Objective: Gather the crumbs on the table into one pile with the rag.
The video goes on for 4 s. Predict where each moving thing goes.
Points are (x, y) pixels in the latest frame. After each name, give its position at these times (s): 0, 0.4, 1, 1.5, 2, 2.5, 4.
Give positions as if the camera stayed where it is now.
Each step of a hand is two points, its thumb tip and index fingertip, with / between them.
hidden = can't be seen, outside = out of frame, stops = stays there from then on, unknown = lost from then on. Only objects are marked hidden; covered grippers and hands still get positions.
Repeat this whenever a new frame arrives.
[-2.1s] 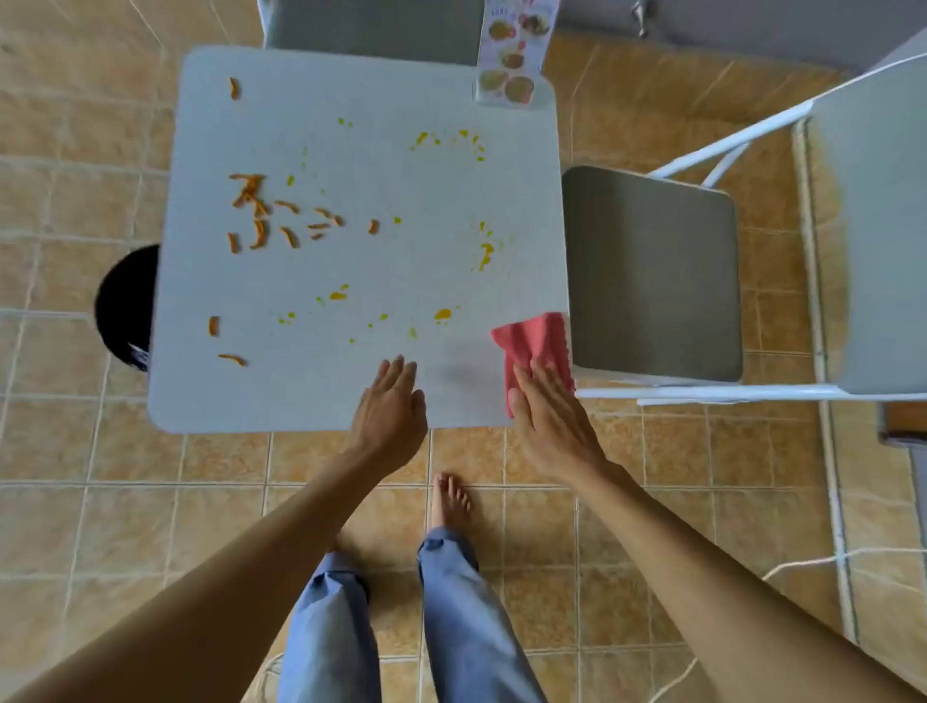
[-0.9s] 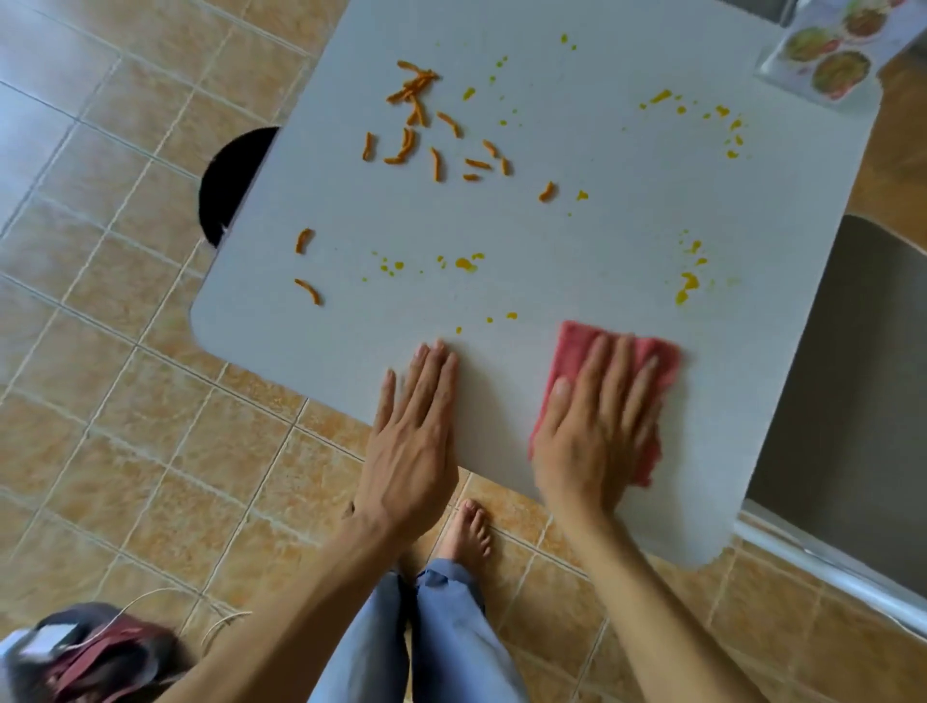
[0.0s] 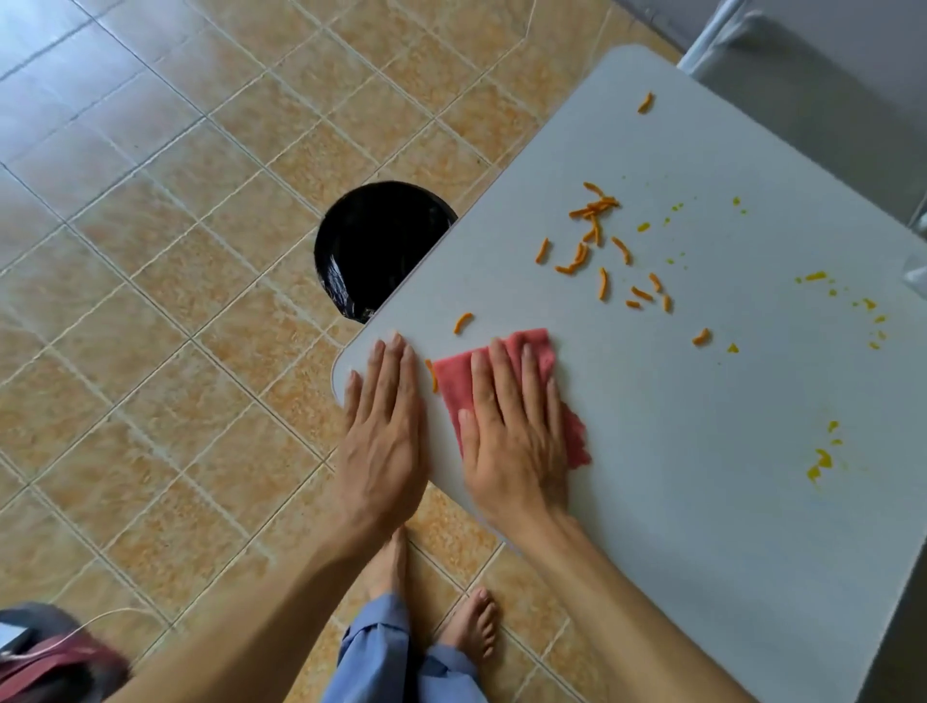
pink rag: (507, 403) (527, 370) (527, 436) (730, 468) (855, 508) (819, 418) (707, 312)
left hand: (410, 407)/(397, 350) (409, 410)/(397, 353) (415, 405)/(402, 350) (596, 421)/(616, 357) (690, 419)/(681, 366) (688, 419)/(678, 367) (567, 364)/(543, 320)
right hand: (469, 408)/(488, 353) (497, 356)/(533, 318) (496, 443)/(510, 388) (714, 451)/(746, 426) (820, 466)/(858, 459) (776, 412)/(790, 365) (674, 300)/(700, 272)

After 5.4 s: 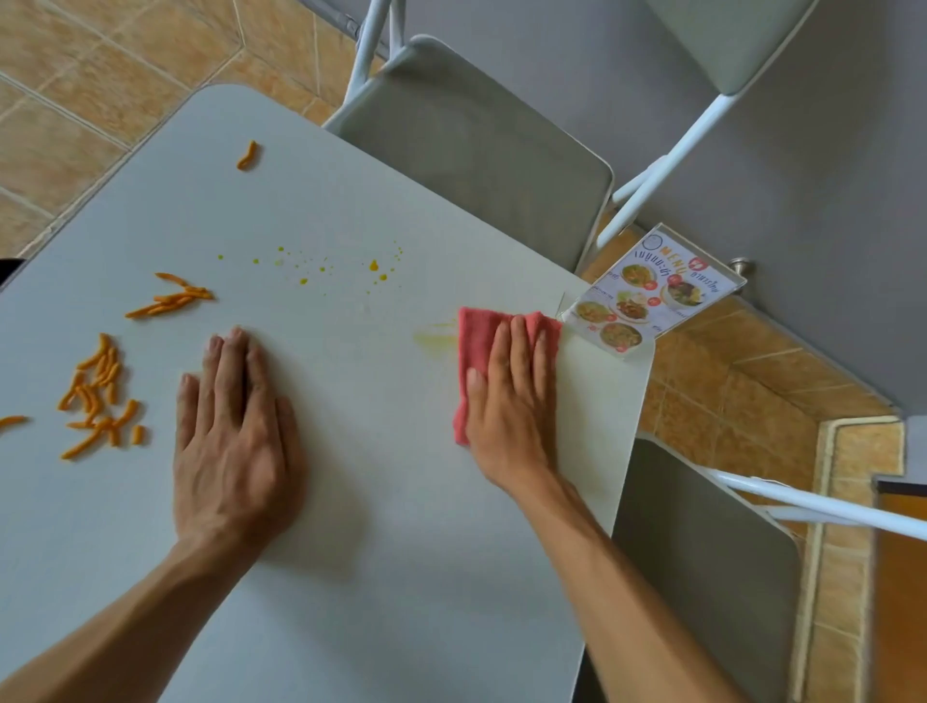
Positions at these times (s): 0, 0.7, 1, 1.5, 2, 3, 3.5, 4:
pink rag: (507, 377) (564, 403) (537, 379) (365, 299) (329, 235) (316, 172) (250, 239) (265, 310)
left hand: (275, 401)/(242, 344) (277, 402)/(243, 345) (274, 402)/(242, 346) (271, 398)/(239, 344) (273, 400)/(242, 342) (229, 408)/(191, 345) (217, 443)/(193, 375) (195, 522)/(175, 450)
right hand: (480, 367)/(511, 327) (539, 376)/(579, 365) (515, 368)/(550, 348) (331, 307)/(343, 257) (298, 236)/(320, 194) (277, 164)/(290, 122) (230, 250)/(230, 209) (213, 312)/(260, 267)

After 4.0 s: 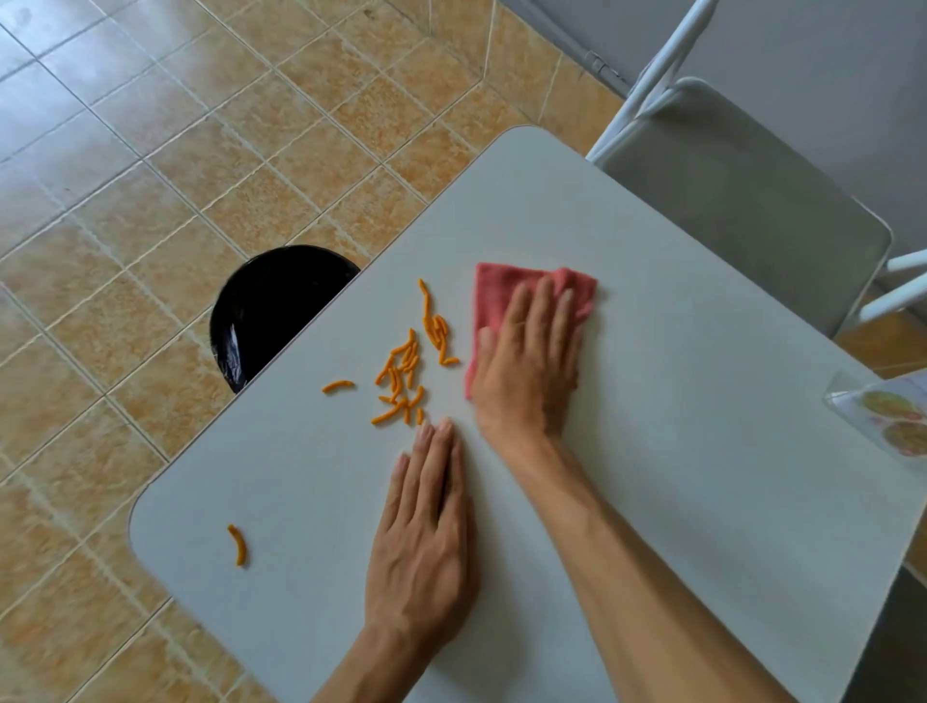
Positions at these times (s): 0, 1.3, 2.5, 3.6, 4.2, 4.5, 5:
pink rag: (529, 332) (684, 465) (563, 545) outside outside outside (404, 577)
left hand: (448, 506)/(446, 439) (457, 497)/(443, 437) (369, 558)/(347, 493) (484, 684)/(478, 603) (488, 691)/(483, 604) (458, 702)/(459, 617) (298, 665)/(293, 597)
right hand: (491, 326)/(529, 292) (649, 446)/(696, 434) (530, 535)/(583, 518) outside outside outside (371, 608)/(396, 541)

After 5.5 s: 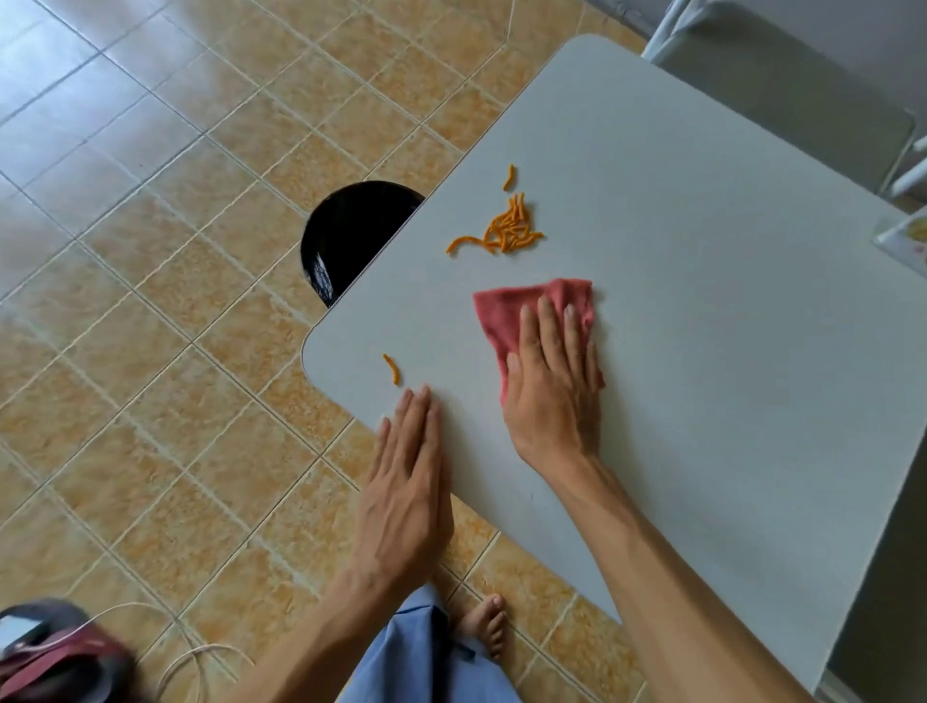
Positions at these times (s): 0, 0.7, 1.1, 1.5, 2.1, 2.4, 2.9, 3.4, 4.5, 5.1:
pink rag: (540, 341) (424, 385) (467, 326) (500, 406) (708, 523) (703, 583) (758, 574) (811, 483) (651, 238) (521, 180)
left hand: (435, 457)/(428, 403) (354, 397)/(328, 353) (356, 398)/(327, 349) (408, 394)/(384, 342) (590, 416)/(585, 364) (661, 462)/(653, 407) (666, 464)/(659, 404) (668, 463)/(661, 403) (433, 302)/(421, 253) (432, 310)/(422, 260)
right hand: (517, 355)/(537, 314) (397, 402)/(410, 353) (431, 332)/(451, 291) (476, 431)/(480, 377) (698, 530)/(722, 484) (701, 617)/(717, 555) (742, 569)/(795, 546) (787, 472)/(831, 445) (617, 217)/(645, 193) (498, 197)/(485, 169)

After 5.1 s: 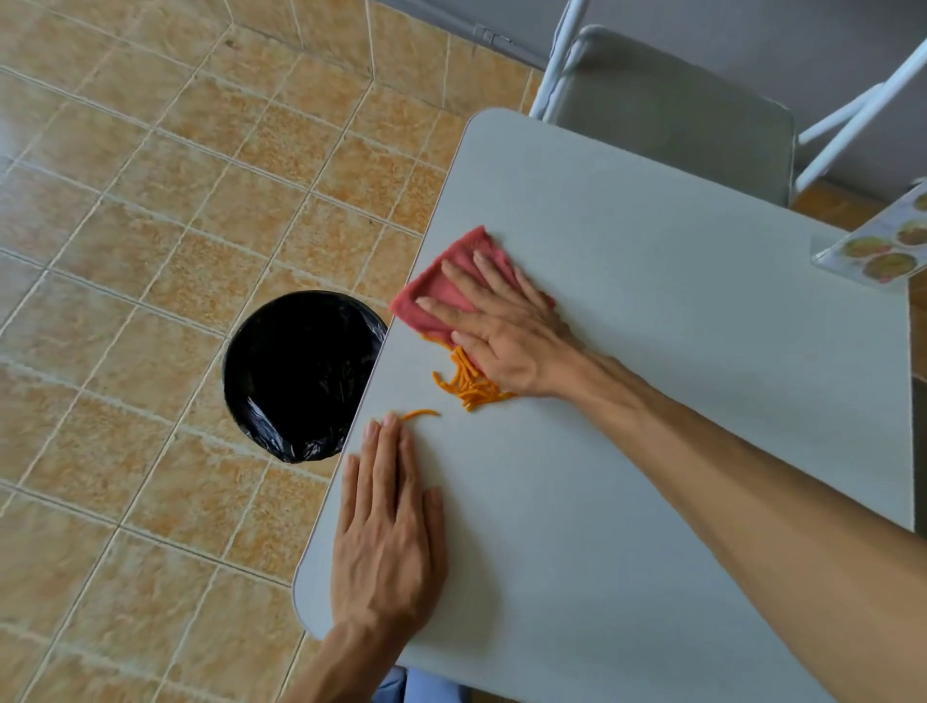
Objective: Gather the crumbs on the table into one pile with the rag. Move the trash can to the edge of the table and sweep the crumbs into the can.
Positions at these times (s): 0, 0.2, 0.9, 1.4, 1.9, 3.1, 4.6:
pink rag: (471, 294) (504, 280) (550, 393) (566, 399) (566, 399) (566, 399) (418, 356)
black lined trash can: (304, 375) (304, 375) (304, 375) (304, 375) (282, 364) (217, 355) (344, 382)
orange snack crumbs: (469, 377) (474, 379) (468, 385) (468, 381) (468, 381) (468, 381) (363, 379)
left hand: (429, 492)/(396, 432) (427, 489)/(397, 430) (429, 488)/(394, 433) (220, 439)/(218, 399) (214, 387)/(195, 335) (116, 378)/(102, 293) (264, 394)/(264, 303)
right hand: (458, 333)/(429, 295) (504, 300)/(484, 269) (520, 398)/(542, 360) (228, 395)/(257, 329) (340, 374)/(365, 346) (318, 378)/(313, 302) (405, 356)/(424, 328)

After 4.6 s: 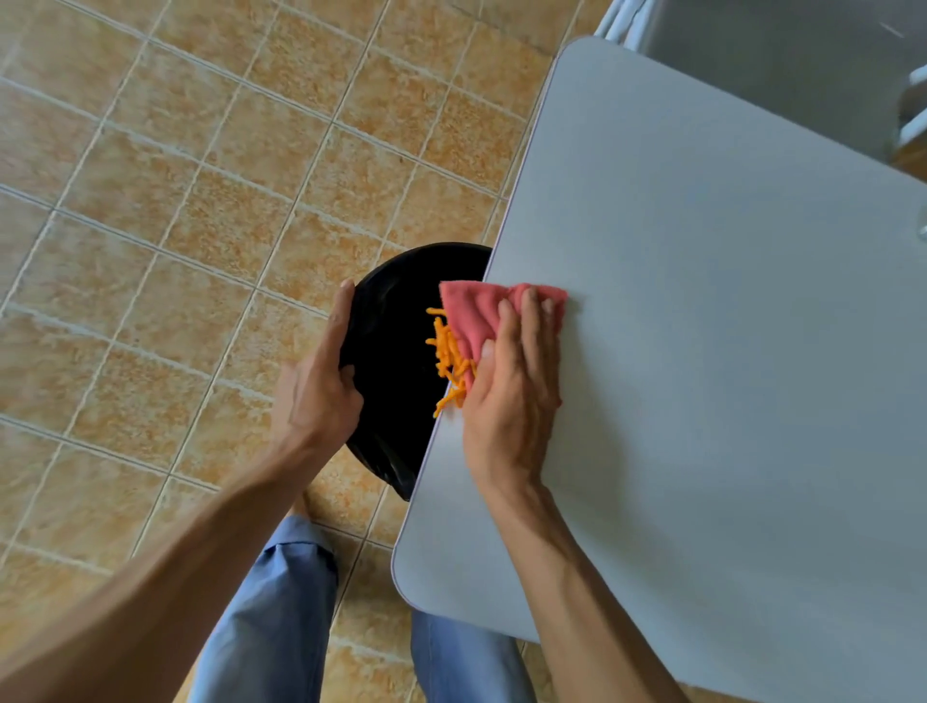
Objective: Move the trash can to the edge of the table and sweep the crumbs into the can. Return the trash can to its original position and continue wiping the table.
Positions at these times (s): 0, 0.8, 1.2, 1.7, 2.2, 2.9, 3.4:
pink rag: (500, 333) (460, 356) (534, 369) (590, 358) (582, 393) (582, 393) hidden
black lined trash can: (427, 362) (411, 384) (411, 383) (407, 381) (312, 341) (305, 312) (327, 315)
orange snack crumbs: (450, 361) (390, 392) stops
left hand: (340, 371)/(341, 276) (332, 390)/(327, 298) (325, 392)/(317, 301) (317, 386)/(307, 299) (187, 353)/(157, 265) (200, 326)/(181, 256) (238, 324)/(226, 262)
right hand: (497, 339)/(510, 306) (464, 320)/(471, 316) (546, 347)/(546, 342) (552, 352)/(575, 303) (335, 302)/(345, 239) (384, 339)/(371, 259) (396, 341)/(390, 272)

